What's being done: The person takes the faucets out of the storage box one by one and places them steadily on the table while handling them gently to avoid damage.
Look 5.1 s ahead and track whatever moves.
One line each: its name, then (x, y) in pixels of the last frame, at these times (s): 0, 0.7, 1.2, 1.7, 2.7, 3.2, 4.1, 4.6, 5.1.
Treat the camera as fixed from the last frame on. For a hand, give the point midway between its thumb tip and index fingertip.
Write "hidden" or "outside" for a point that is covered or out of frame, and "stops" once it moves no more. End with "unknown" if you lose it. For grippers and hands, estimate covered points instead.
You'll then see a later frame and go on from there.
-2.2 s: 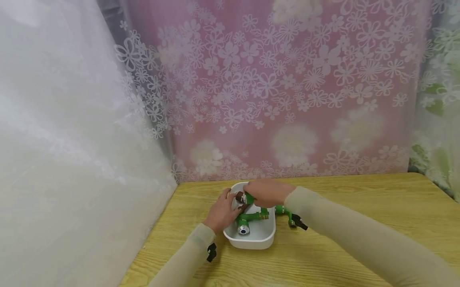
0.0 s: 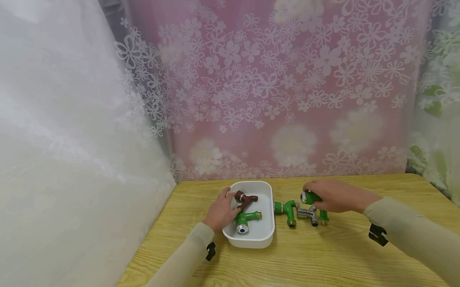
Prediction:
green faucet: (316, 201) (329, 208) (333, 213) (334, 213) (333, 213) stops
right hand: (312, 199) (322, 206) (327, 211) (327, 210) (328, 211) (328, 211) stops

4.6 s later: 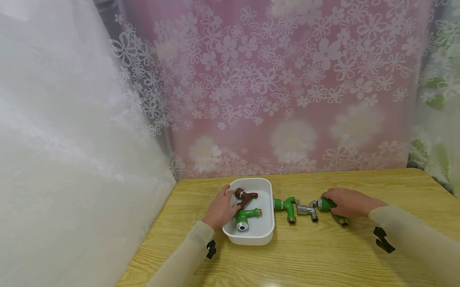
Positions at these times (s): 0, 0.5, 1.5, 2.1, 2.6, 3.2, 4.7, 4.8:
right hand: (328, 205) (327, 204) (328, 204) (325, 199) (308, 201) (279, 191) (249, 187) (250, 188)

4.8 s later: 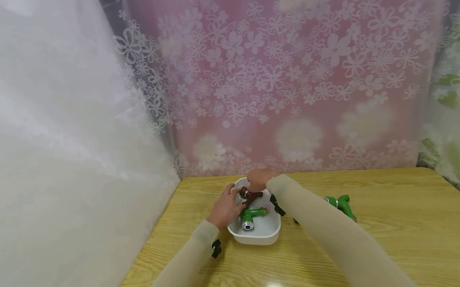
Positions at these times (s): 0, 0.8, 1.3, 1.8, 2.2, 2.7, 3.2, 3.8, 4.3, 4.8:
brown faucet: (251, 195) (249, 198) (249, 198) (248, 199) (247, 200) (249, 200) (250, 198) (252, 195) (260, 197) (271, 201)
right hand: (255, 187) (251, 192) (250, 197) (248, 198) (249, 197) (250, 197) (252, 195) (252, 192) (261, 195) (271, 199)

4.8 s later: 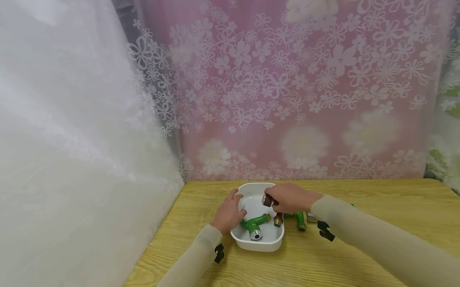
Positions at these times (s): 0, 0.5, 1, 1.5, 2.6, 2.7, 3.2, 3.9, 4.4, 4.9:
brown faucet: (275, 206) (274, 213) (298, 212) (318, 213) (350, 209) (353, 208) (366, 207) (370, 220) stops
right hand: (275, 204) (282, 207) (295, 206) (310, 208) (342, 207) (345, 206) (355, 206) (367, 217) stops

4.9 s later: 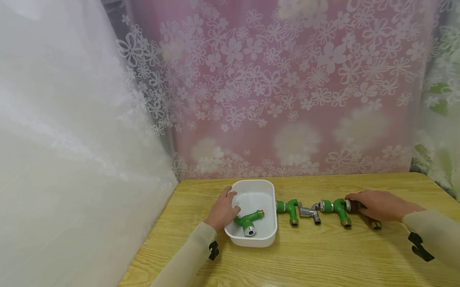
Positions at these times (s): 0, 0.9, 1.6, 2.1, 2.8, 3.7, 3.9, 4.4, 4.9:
brown faucet: (364, 209) (361, 212) (353, 208) stops
right hand: (355, 205) (355, 207) (349, 201) (320, 199) (288, 200) (257, 211) (254, 213) (249, 222) (250, 225)

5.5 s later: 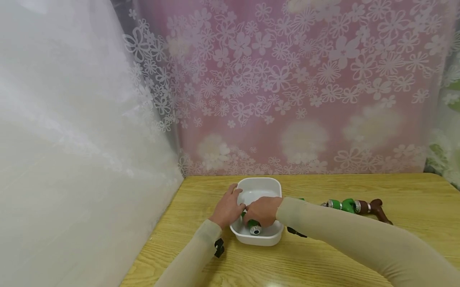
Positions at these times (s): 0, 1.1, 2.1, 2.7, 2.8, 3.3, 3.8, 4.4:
green faucet: (254, 222) (256, 210) (295, 207) (323, 207) (328, 208) (356, 203) (378, 203) (398, 203)
right hand: (257, 226) (255, 211) (292, 209) (320, 210) (324, 210) (349, 205) (370, 202) (391, 201)

